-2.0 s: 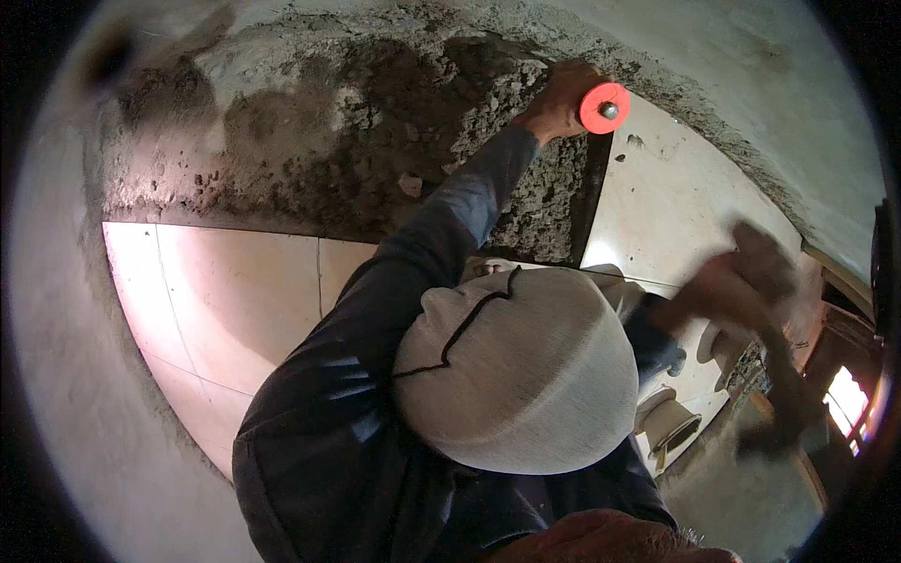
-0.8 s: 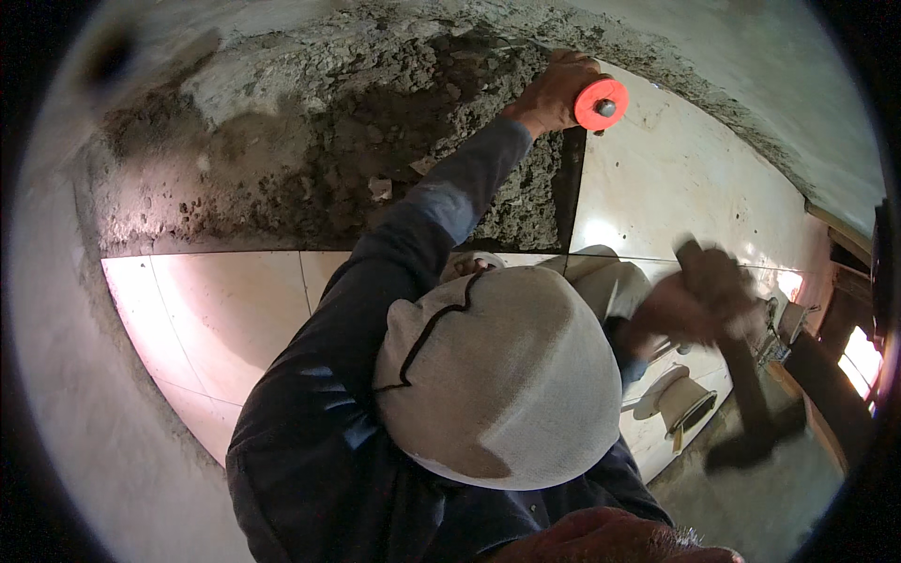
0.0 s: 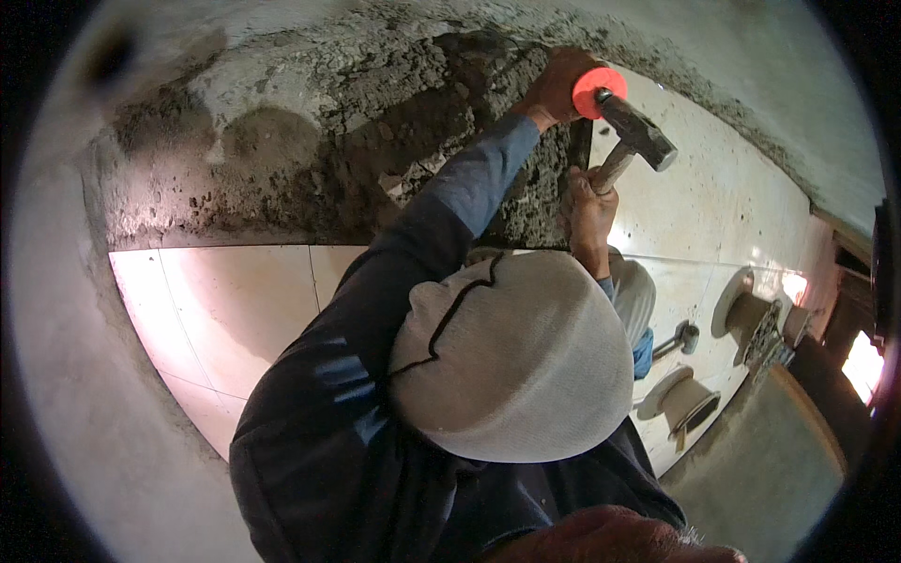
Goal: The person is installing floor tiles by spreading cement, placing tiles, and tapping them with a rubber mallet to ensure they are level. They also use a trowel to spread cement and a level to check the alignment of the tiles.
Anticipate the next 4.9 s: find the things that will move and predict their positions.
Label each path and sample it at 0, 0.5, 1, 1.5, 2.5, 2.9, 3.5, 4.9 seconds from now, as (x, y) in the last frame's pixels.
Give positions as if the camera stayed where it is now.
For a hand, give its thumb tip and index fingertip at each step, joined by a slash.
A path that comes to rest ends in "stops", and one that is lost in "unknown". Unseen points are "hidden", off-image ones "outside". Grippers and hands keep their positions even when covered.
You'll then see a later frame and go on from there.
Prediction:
chisel with red hand guard: (597, 93) (598, 81) (595, 67) (590, 74) (622, 116) (613, 94) (610, 90) (608, 106)
steel club hammer: (625, 149) (814, 423) (859, 312) (697, 158) (717, 300) (832, 355) (771, 232) (627, 161)
left hand: (607, 109)/(609, 83) (606, 91)/(605, 70) (602, 78)/(602, 54) (599, 75)/(596, 54) (624, 118)/(627, 101) (618, 103)/(622, 77) (620, 103)/(622, 77) (613, 112)/(618, 98)
right hand: (608, 170)/(603, 173) (784, 223)/(771, 212) (828, 237)/(819, 236) (644, 180)/(645, 180) (664, 204)/(651, 211) (796, 271)/(784, 261) (709, 216)/(698, 222) (578, 176)/(582, 191)

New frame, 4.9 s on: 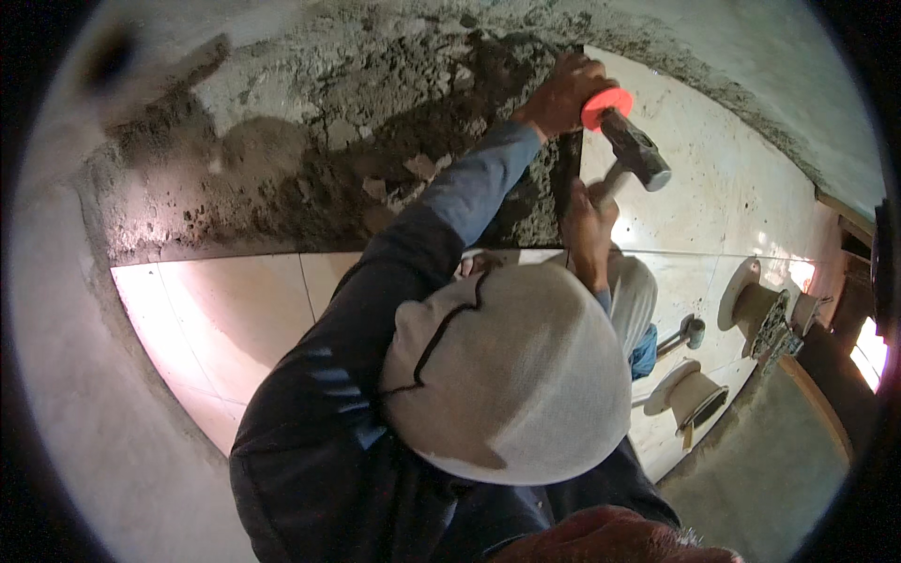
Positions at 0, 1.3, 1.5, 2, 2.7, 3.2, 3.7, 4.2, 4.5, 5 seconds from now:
chisel with red hand guard: (604, 107) (583, 114) (554, 145) (534, 92) (529, 89) (515, 75) (496, 80) (471, 82) (477, 74) (464, 47)
steel club hammer: (624, 165) (625, 173) (658, 223) (783, 320) (805, 344) (729, 201) (561, 166) (659, 197) (555, 152) (761, 263)
left hand: (609, 113)/(614, 99) (586, 115)/(591, 100) (557, 144)/(565, 130) (530, 89)/(535, 73) (525, 86)/(532, 68) (514, 83)/(515, 58) (497, 102)/(494, 64) (466, 83)/(467, 61) (471, 86)/(479, 50) (476, 54)/(470, 26)
right hand: (573, 181)/(577, 196) (579, 208)/(587, 223) (604, 239)/(606, 251) (722, 283)/(691, 265) (783, 243)/(743, 260) (654, 174)/(639, 196) (529, 204)/(530, 206) (596, 202)/(599, 219) (506, 160)/(505, 172) (689, 137)/(659, 150)

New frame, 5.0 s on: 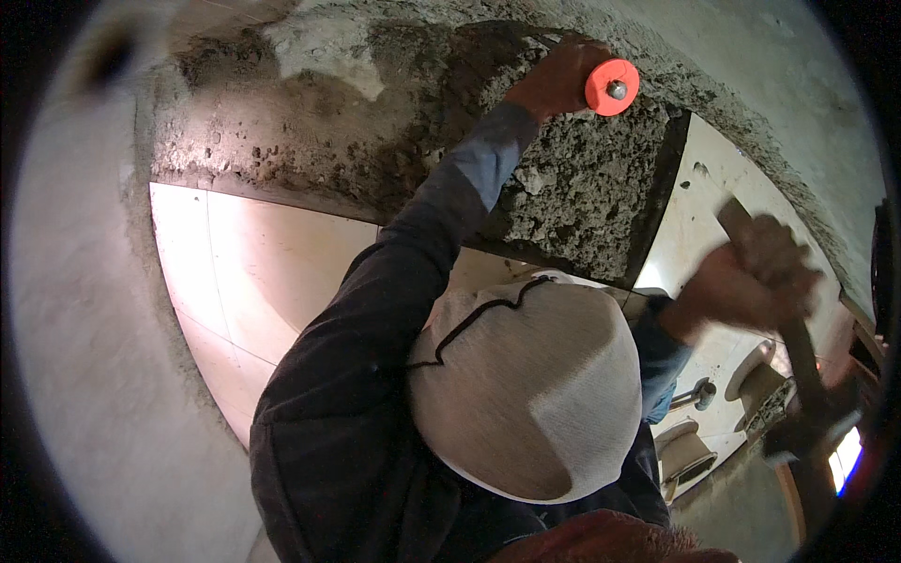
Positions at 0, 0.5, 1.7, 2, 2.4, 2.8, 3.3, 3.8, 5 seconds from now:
chisel with red hand guard: (610, 87) (507, 104) (482, 70) (470, 69) (483, 82) (458, 81) (587, 114) (571, 98) (604, 82)
steel club hammer: (800, 359) (663, 219) (639, 187) (521, 91) (594, 161) (517, 123) (702, 234) (614, 161) (634, 147)
left hand: (618, 98)/(622, 71) (525, 105)/(524, 78) (481, 88)/(485, 40) (469, 84)/(472, 55) (486, 94)/(491, 63) (473, 85)/(471, 54) (586, 119)/(595, 95) (577, 114)/(589, 75) (600, 85)/(593, 67)
right hand: (782, 251)/(758, 252) (619, 237)/(626, 248) (540, 162)/(547, 146) (509, 140)/(518, 144) (551, 185)/(555, 189) (509, 166)/(517, 160) (651, 243)/(648, 248) (588, 188)/(587, 183) (600, 177)/(604, 182)

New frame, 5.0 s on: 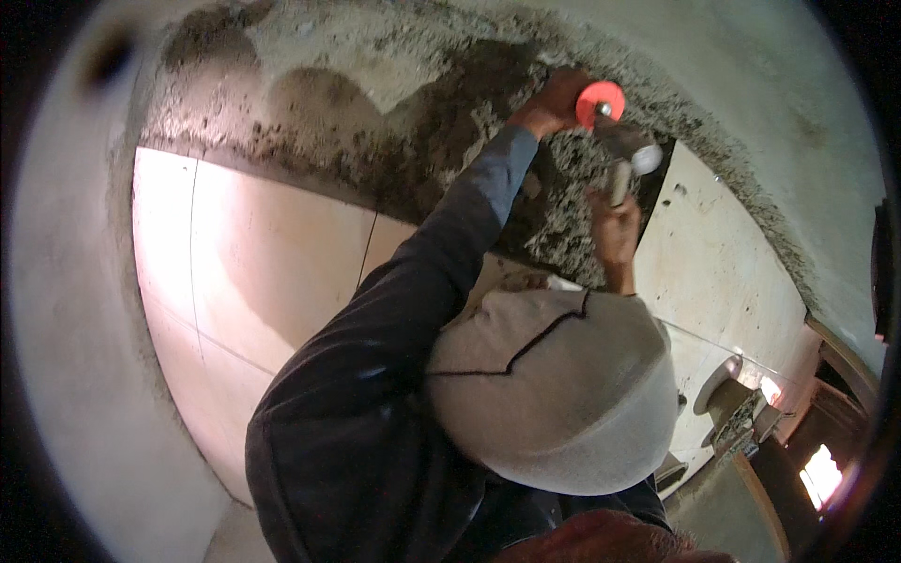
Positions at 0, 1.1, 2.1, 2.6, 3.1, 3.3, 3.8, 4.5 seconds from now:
chisel with red hand guard: (600, 104) (601, 140) (565, 142) (551, 88) (458, 113) (477, 178) (402, 143) (326, 94)
steel club hammer: (624, 160) (712, 252) (600, 184) (636, 189) (612, 182) (548, 162) (422, 178) (357, 94)
left hand: (595, 106)/(591, 90) (591, 143)/(608, 126) (571, 148)/(582, 125) (556, 99)/(554, 76) (467, 95)/(468, 92) (488, 169)/(485, 159) (401, 148)/(405, 134) (487, 98)/(491, 87)
right hand: (592, 186)/(595, 191) (654, 253)/(652, 264) (569, 211)/(578, 220) (579, 186)/(585, 196) (584, 203)/(591, 198) (554, 198)/(558, 194) (517, 244)/(513, 211) (621, 411)/(630, 406)

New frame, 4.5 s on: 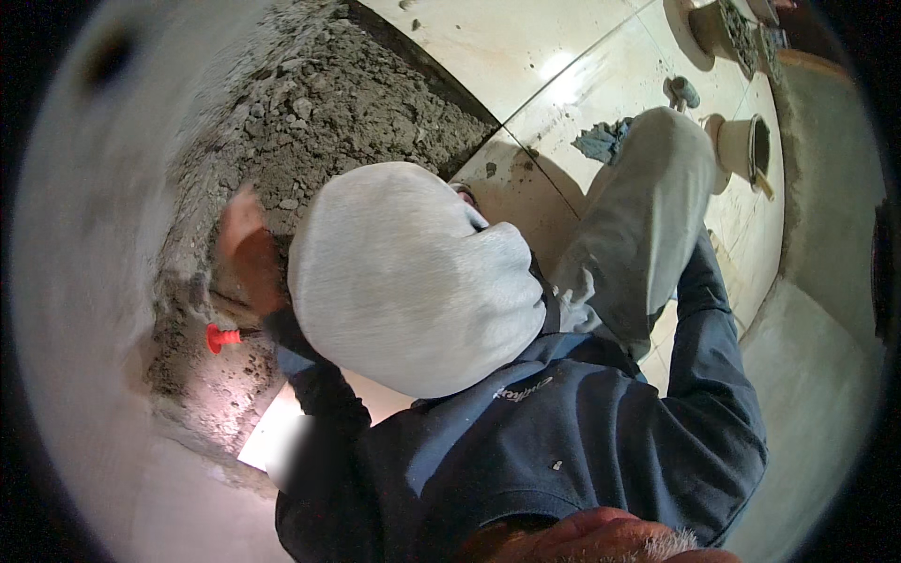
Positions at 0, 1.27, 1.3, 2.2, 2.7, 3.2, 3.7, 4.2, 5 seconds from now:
rubber mallet with wooden handle: (679, 99) (679, 99) (679, 99) (679, 99) (679, 99) (676, 99) outside outside outside
blue rag: (602, 141) (507, 178) (510, 196) (547, 188) stops
left hand: (251, 208)/(245, 196) (162, 523)/(142, 501) (156, 545)/(133, 520) (266, 388)/(219, 347) (536, 130)/(510, 96) (457, 82)/(426, 57) (467, 81)/(429, 53) (462, 85)/(422, 65) (460, 88)/(431, 71)
right hand: (653, 151)/(654, 137) (464, 209)/(436, 197) (464, 207)/(436, 197) (475, 61)/(462, 32) (653, 115)/(663, 102) (650, 118)/(654, 119) (590, 49)/(588, 49) (511, 5)/(524, 3) outside

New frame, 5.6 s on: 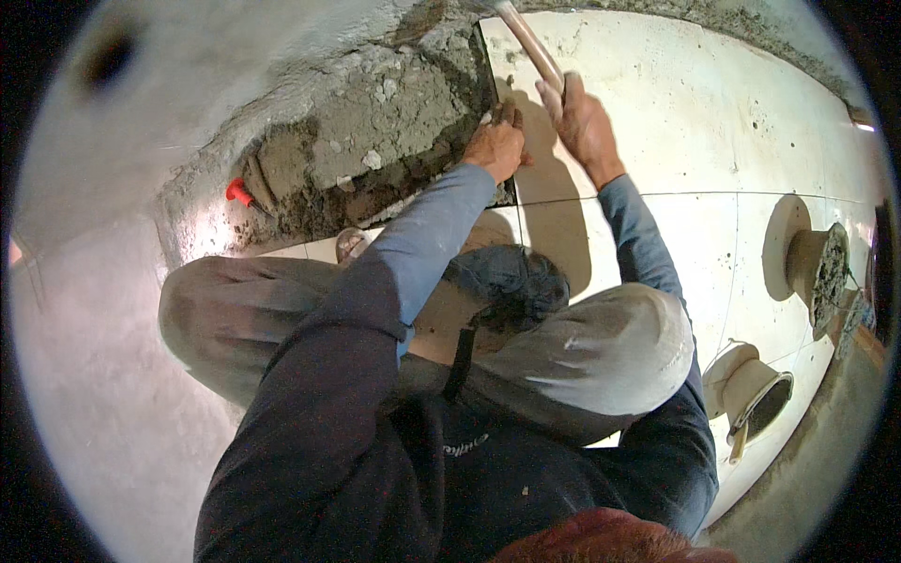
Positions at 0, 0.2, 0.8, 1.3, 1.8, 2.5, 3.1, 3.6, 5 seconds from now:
rubber mallet with wooden handle: (529, 45) (528, 42) (586, 109) (630, 179) (588, 202) (569, 230) (583, 205) (546, 48) (697, 47)
left hand: (524, 157)/(506, 136) (519, 155)/(508, 139) (532, 147)/(527, 114) (524, 145)/(511, 98) (517, 152)/(515, 98) (506, 146)/(511, 114) (520, 151)/(510, 116) (510, 157)/(507, 140) (520, 155)/(521, 104)
right hand: (540, 94)/(564, 94) (544, 83)/(566, 89) (572, 109)/(590, 112) (615, 205)/(626, 219) (593, 252)/(610, 254) (580, 268)/(592, 272) (591, 245)/(607, 249) (559, 101)/(580, 104) (681, 83)/(686, 96)

